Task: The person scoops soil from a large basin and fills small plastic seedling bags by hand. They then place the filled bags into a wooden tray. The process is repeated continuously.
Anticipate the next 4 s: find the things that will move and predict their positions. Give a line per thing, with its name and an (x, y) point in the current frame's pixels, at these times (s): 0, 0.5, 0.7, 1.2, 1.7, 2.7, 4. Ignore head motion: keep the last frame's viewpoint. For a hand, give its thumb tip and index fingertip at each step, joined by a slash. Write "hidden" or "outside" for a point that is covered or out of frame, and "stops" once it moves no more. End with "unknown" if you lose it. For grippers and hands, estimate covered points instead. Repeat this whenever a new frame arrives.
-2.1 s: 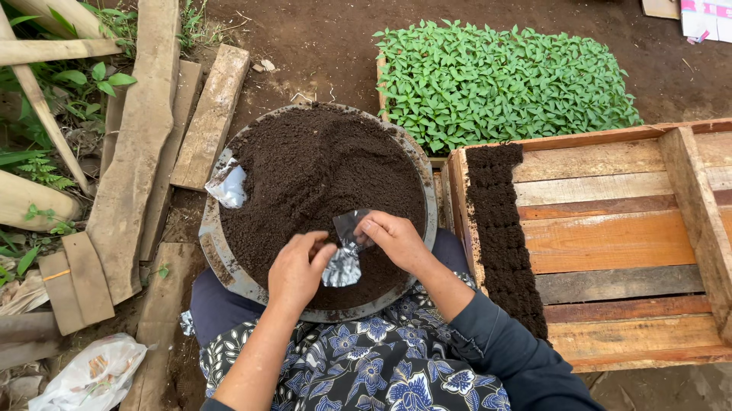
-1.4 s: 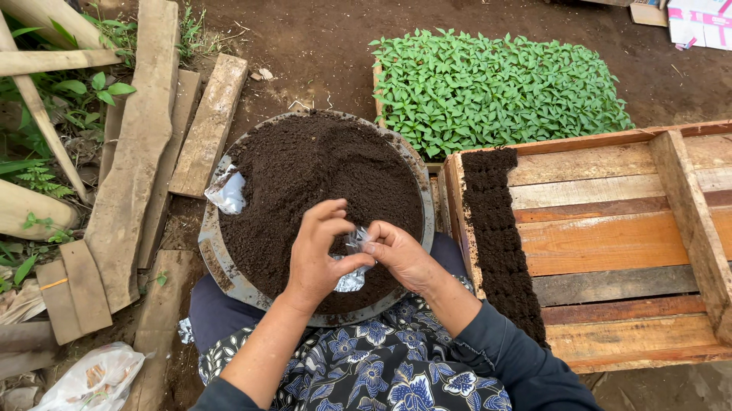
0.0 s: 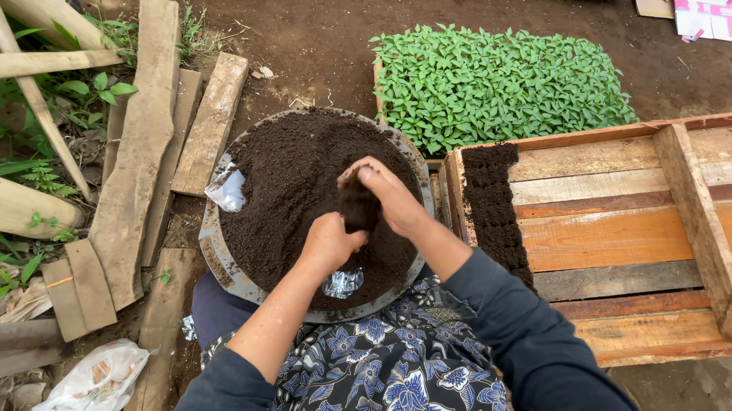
small clear plastic seedling bag: (353, 232) (343, 224) (329, 229) (321, 222) (335, 221) (537, 155) (515, 154)
small clear plastic seedling bag: (343, 282) (343, 282) (343, 282) (343, 282) (343, 282) (368, 276) (387, 234)
left hand: (360, 231)/(352, 240) (323, 217)/(335, 205) (302, 220)/(318, 218) (282, 217)/(307, 212) (291, 215)/(326, 196) (330, 287)/(326, 281) (353, 240)/(356, 234)
right hand: (358, 171)/(347, 173) (347, 231)/(351, 220) (358, 229)/(354, 191) (335, 224)/(325, 203) (339, 210)/(340, 204) (534, 154)/(546, 150) (442, 191)/(442, 169)

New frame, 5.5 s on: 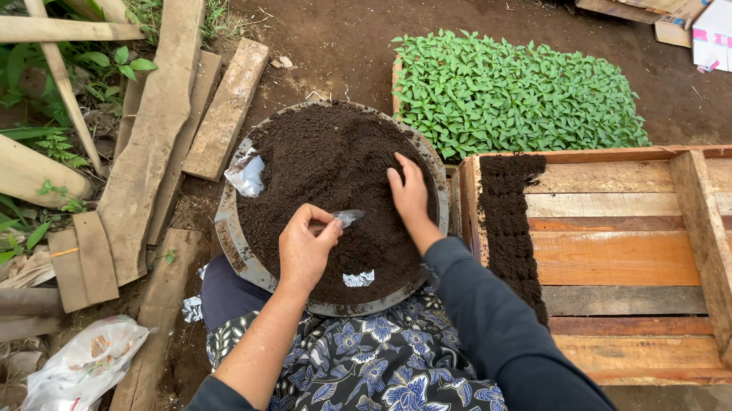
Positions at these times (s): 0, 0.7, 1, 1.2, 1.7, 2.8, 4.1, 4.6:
small clear plastic seedling bag: (347, 218) (357, 228) (357, 225) (366, 224) (357, 223) (360, 227) (367, 231) (368, 225)
left hand: (336, 224)/(331, 222) (360, 234)/(353, 236) (361, 233)/(355, 225) (352, 232)/(360, 214) (344, 229)/(353, 213) (360, 225)/(359, 222) (373, 241)/(360, 227) (352, 205)/(343, 188)
right hand: (389, 170)/(394, 154) (381, 157)/(369, 153) (377, 194)/(363, 187) (374, 230)/(370, 219) (367, 225)/(365, 213) (387, 213)/(383, 208) (372, 158)/(357, 174) (372, 230)/(376, 216)

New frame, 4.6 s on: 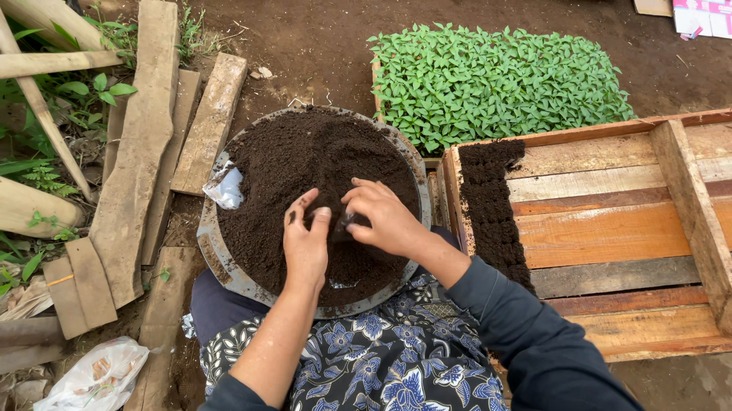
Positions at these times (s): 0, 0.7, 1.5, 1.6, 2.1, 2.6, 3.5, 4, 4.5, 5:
small clear plastic seedling bag: (336, 226) (317, 230) (341, 219) (346, 214) (502, 158) (528, 150) stops
small clear plastic seedling bag: (343, 283) (343, 283) (343, 283) (343, 283) (343, 283) (343, 283) (347, 255) (347, 247) (289, 253) (186, 285)
left hand: (322, 208)/(314, 192) (268, 223)/(306, 214) (289, 213)/(335, 193) (295, 207)/(341, 187) (352, 245)/(352, 242) (334, 271)/(318, 249) (343, 251)/(332, 227) (339, 249)/(338, 234) (277, 260)/(278, 257) (193, 267)/(184, 259)
right hand: (348, 231)/(351, 217) (336, 212)/(332, 193) (348, 201)/(347, 187) (353, 215)/(351, 194) (495, 164)/(499, 152) (534, 144)/(532, 142) (432, 183)/(427, 166) (347, 238)/(347, 235) (349, 239)/(348, 234) (329, 284)/(314, 280)

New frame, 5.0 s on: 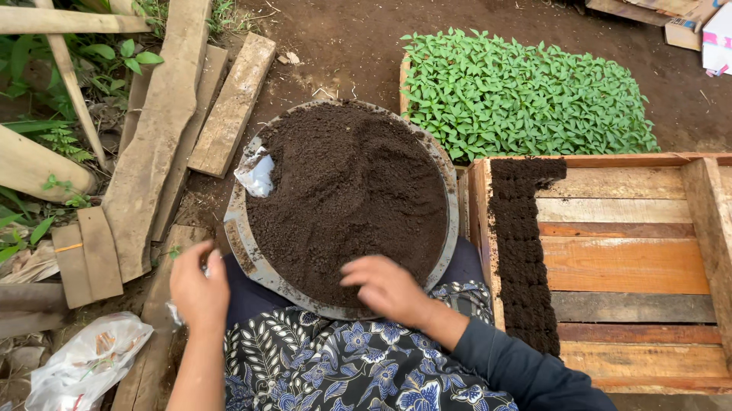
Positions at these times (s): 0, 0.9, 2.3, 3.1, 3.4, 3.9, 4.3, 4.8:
small clear plastic seedling bag: hidden (271, 169) (371, 220) (375, 242) (382, 237) (344, 234) (343, 222) (369, 223)
left hand: (216, 253)/(209, 245) (256, 166)/(260, 160) (356, 220)/(355, 220) (383, 240)/(372, 251) (382, 226)/(378, 202) (318, 219)/(335, 215) (300, 212)/(335, 205) (319, 214)/(357, 198)
right hand: (360, 289)/(344, 283) (368, 279)/(359, 277) (419, 198)/(421, 184) (390, 177)/(374, 184) (389, 248)/(388, 231) (391, 239)/(397, 190) (365, 223)/(357, 199) (369, 214)/(369, 199)

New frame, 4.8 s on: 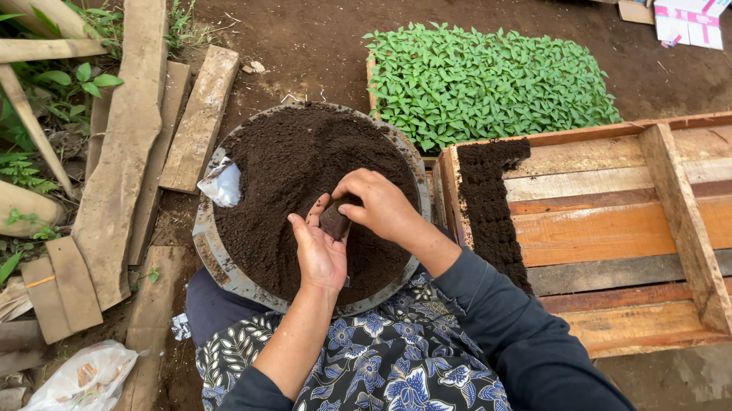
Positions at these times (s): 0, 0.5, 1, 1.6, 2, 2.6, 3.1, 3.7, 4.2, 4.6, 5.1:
small clear plastic seedling bag: (335, 220) (403, 200) (550, 150) (516, 160) (515, 162) stops
small clear plastic seedling bag: (339, 276) (339, 276) (339, 276) (359, 240) (378, 243) (351, 246) (344, 249) (342, 242) (323, 240) (333, 242) (339, 234)
left hand: (287, 217)/(325, 197) (374, 215)/(375, 207) (329, 276)/(315, 248) (350, 249)/(349, 243) (368, 243)/(365, 232) (356, 251)/(341, 242) (356, 253)/(327, 229) (324, 237)/(340, 245) (307, 245)/(307, 237) (341, 246)/(334, 242) (357, 242)/(351, 229)
right hand: (337, 212)/(335, 197) (402, 207)/(403, 184) (546, 150)/(557, 148) (531, 148)/(529, 146) (523, 147)/(537, 136) (350, 249)/(353, 242) (347, 246)/(349, 248) (344, 241)/(346, 239) (361, 186)/(362, 177) (354, 155)/(331, 163) (358, 255)/(351, 234)

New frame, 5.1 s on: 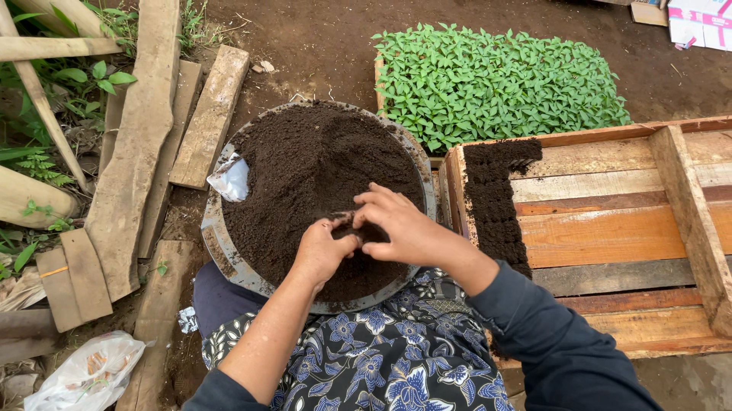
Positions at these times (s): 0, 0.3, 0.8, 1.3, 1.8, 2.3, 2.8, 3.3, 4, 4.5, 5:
small clear plastic seedling bag: (345, 228) (339, 231) (311, 235) (320, 233) (316, 238) (312, 236) (358, 221) (520, 166) (508, 173) stops
left hand: (363, 236)/(357, 225) (324, 228)/(329, 213) (269, 230)/(301, 219) (276, 226)/(313, 219) (284, 228)/(306, 221) (267, 232)/(304, 222) (310, 212)/(352, 194) (373, 218)/(379, 210) (285, 247)/(287, 240) (270, 248)/(268, 233) (242, 182)/(220, 164)
right hand: (363, 249)/(357, 228) (343, 239)/(346, 230) (330, 219)/(332, 188) (335, 225)/(323, 216) (364, 256)/(351, 214) (326, 227)/(315, 213) (352, 231)/(353, 199) (511, 170)/(525, 156) (512, 169)/(515, 165) (393, 211)/(387, 191) (290, 324)/(259, 300)

